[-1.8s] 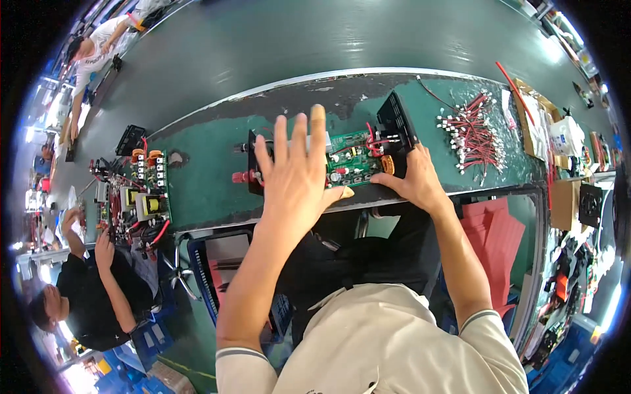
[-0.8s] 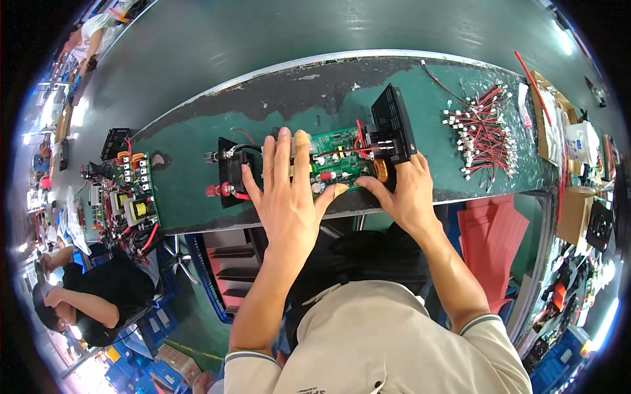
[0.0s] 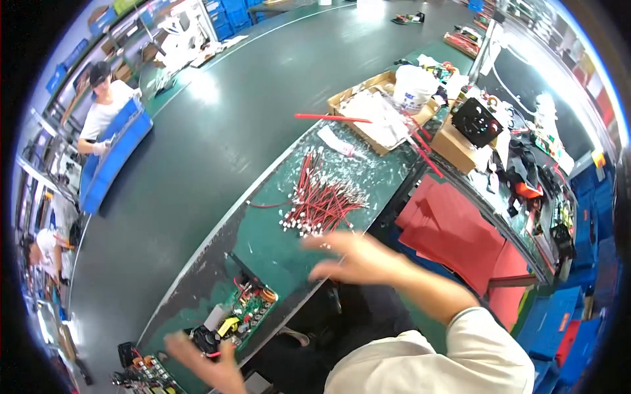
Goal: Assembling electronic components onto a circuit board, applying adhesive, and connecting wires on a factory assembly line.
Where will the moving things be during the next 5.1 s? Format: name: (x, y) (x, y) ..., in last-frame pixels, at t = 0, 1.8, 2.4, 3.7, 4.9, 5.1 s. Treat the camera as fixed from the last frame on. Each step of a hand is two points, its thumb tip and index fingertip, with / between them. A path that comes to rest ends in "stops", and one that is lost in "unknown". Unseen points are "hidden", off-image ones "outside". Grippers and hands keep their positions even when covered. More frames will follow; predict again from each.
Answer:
long red applicator stick: (332, 118) (417, 114) (420, 126) (305, 324) (279, 327) (283, 326)
left hand: (215, 340)/(180, 334) (170, 362)/(166, 366) (173, 367)/(168, 369) (268, 323)/(245, 324) stops
right hand: (317, 270)/(309, 235) (407, 118)/(403, 115) (411, 126)/(413, 125) (293, 312)/(281, 317) (276, 310)/(265, 316) (280, 314)/(270, 315)

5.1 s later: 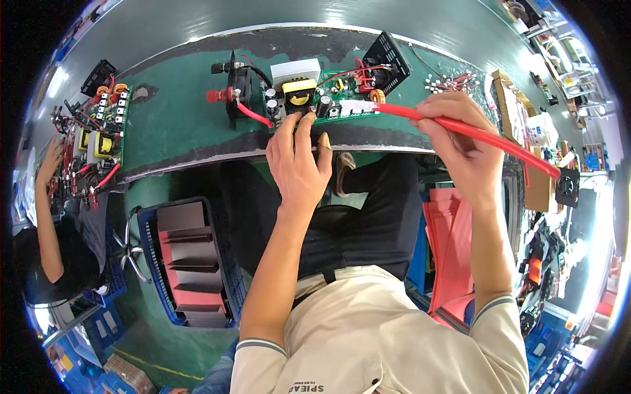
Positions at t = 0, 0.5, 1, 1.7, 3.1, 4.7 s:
green circuit board assembly with black end panels: (308, 94) (308, 94) (308, 94) (308, 94) (322, 96) (68, 113)
long red applicator stick: (461, 127) (437, 106) (451, 121) (520, 151) (496, 102) hidden
left hand: (323, 137)/(312, 115) (325, 137)/(313, 115) (323, 138)/(311, 117) (214, 92)/(182, 68) (263, 98)/(218, 61) (51, 155)/(51, 146)
right hand: (428, 123)/(425, 112) (389, 111)/(388, 100) (402, 116)/(402, 106) (509, 142)/(516, 131) (488, 120)/(496, 114) (487, 139)/(485, 135)

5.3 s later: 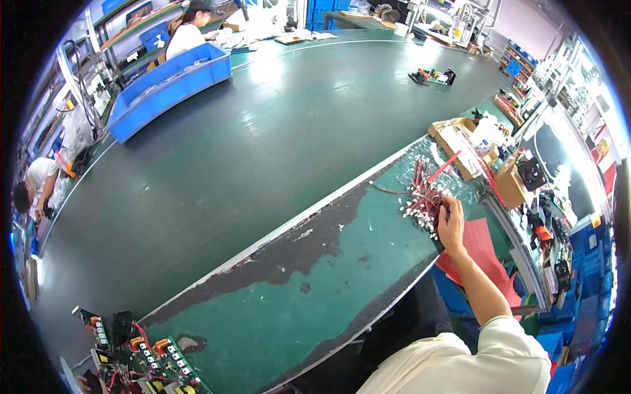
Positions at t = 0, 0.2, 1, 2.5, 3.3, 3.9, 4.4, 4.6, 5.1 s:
green circuit board assembly with loose black panel: (432, 77) (432, 77) hidden (416, 104) (390, 97) (339, 295) (342, 303) (339, 302) (336, 299)
left hand: (100, 386)/(87, 375) (75, 357)/(64, 347) outside (271, 183)/(254, 177) (260, 182)/(247, 174) (269, 354)/(267, 334) (307, 348)/(287, 344) (298, 341)/(286, 340) (280, 337)/(279, 337)
right hand: (443, 208)/(444, 198) (445, 208)/(447, 199) (434, 203)/(436, 192) (426, 83)/(431, 95) (402, 74)/(402, 77) (343, 290)/(309, 287) (336, 296)/(321, 289) (325, 287)/(318, 279) (417, 268)/(404, 251)

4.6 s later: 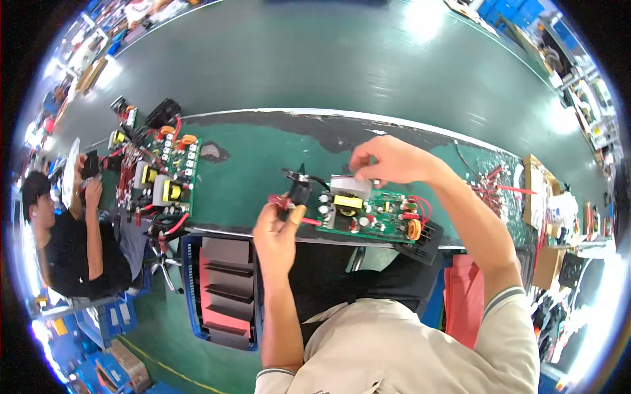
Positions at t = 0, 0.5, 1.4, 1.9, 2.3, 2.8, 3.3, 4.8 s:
left hand: (299, 208)/(289, 202) (287, 194)/(286, 196) (296, 220)/(265, 201) (325, 211)/(311, 193) (319, 211)/(309, 200) (309, 181)/(313, 168) (297, 175)/(288, 158) (305, 196)/(277, 173)
right hand: (360, 179)/(358, 171) (436, 242)/(438, 218) (364, 185)/(361, 174) (325, 173)/(326, 172) (327, 201)/(325, 202) (318, 162)/(319, 171) (304, 157)/(303, 165) (334, 164)/(330, 160)

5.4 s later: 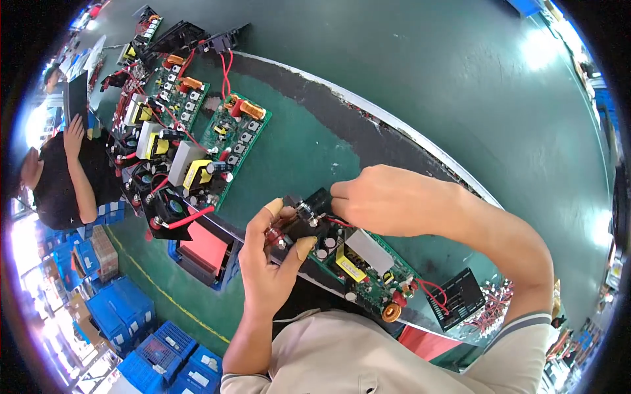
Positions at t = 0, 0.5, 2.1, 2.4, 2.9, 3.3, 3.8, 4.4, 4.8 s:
green circuit board assembly with loose black panel: (359, 264) (360, 266) (345, 227) (341, 226) (362, 248) (359, 259) (358, 258) (371, 262) (367, 258)
white and pink glue tube: hidden hidden (528, 276) (576, 287) (516, 216) (421, 165) (406, 152) (458, 181) (418, 221)
left hand: (311, 243)/(277, 202) (311, 241)/(274, 201) (290, 173)/(269, 137) (291, 177)/(267, 142) (319, 198)/(289, 156) (316, 244)/(274, 199) (313, 254)/(265, 202) (341, 202)/(348, 190) (338, 198)/(363, 182)
right hand: (360, 215)/(362, 206) (354, 217)/(354, 212) (531, 275)/(539, 262) (576, 294)/(581, 292) (532, 208)/(514, 195) (420, 149)/(405, 154) (395, 146)/(386, 149) (458, 172)/(441, 168) (421, 220)/(411, 203)

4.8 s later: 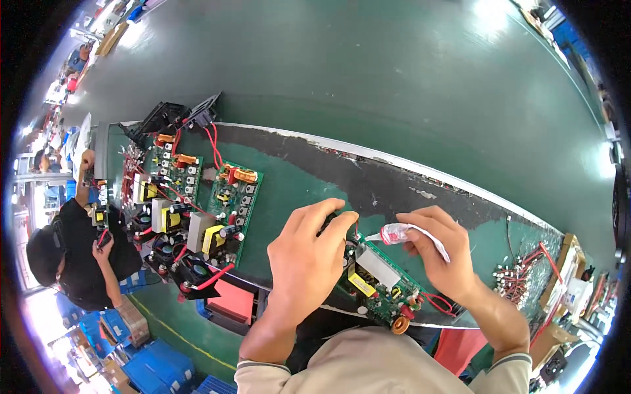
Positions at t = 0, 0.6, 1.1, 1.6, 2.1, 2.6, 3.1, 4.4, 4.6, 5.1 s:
green circuit board assembly with loose black panel: (373, 278) (373, 278) (373, 279) (373, 279) (372, 279) (372, 279) hidden (350, 257) (347, 261) (366, 271)
white and pink glue tube: (409, 233) (399, 235) (398, 235) (396, 235) (394, 234) (394, 238) (404, 232) (544, 293) (537, 283) (547, 317)
right hand: (412, 232)/(399, 220) (406, 234)/(394, 223) (407, 233)/(395, 224) (408, 234)/(395, 225) (407, 234)/(395, 225) (406, 239)/(394, 226) (416, 231)/(404, 221) (542, 276)/(543, 274) (536, 271)/(537, 268) (389, 332)/(415, 321)

